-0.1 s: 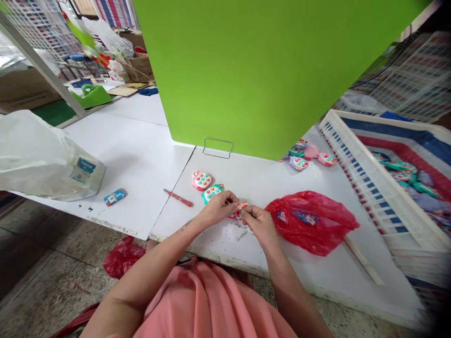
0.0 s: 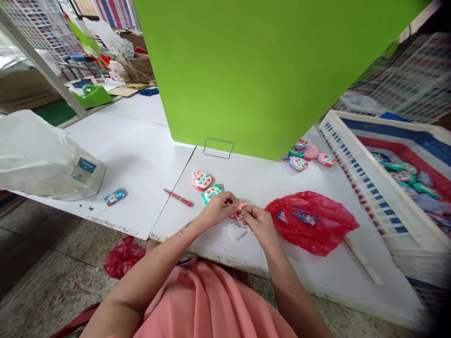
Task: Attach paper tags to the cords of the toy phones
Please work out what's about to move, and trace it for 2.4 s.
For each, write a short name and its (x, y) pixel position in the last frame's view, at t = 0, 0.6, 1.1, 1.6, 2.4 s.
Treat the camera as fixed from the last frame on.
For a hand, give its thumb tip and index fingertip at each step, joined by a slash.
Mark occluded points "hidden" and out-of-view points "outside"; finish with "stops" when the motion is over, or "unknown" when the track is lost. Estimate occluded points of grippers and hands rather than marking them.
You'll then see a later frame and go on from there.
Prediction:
left hand: (239, 205)/(239, 206) (241, 207)/(241, 203) (241, 200)/(242, 202) (241, 222)/(248, 223) (226, 217)/(224, 212)
right hand: (242, 210)/(241, 216) (240, 211)/(238, 212) (242, 210)/(242, 199) (242, 208)/(243, 209) (231, 215)/(228, 213)

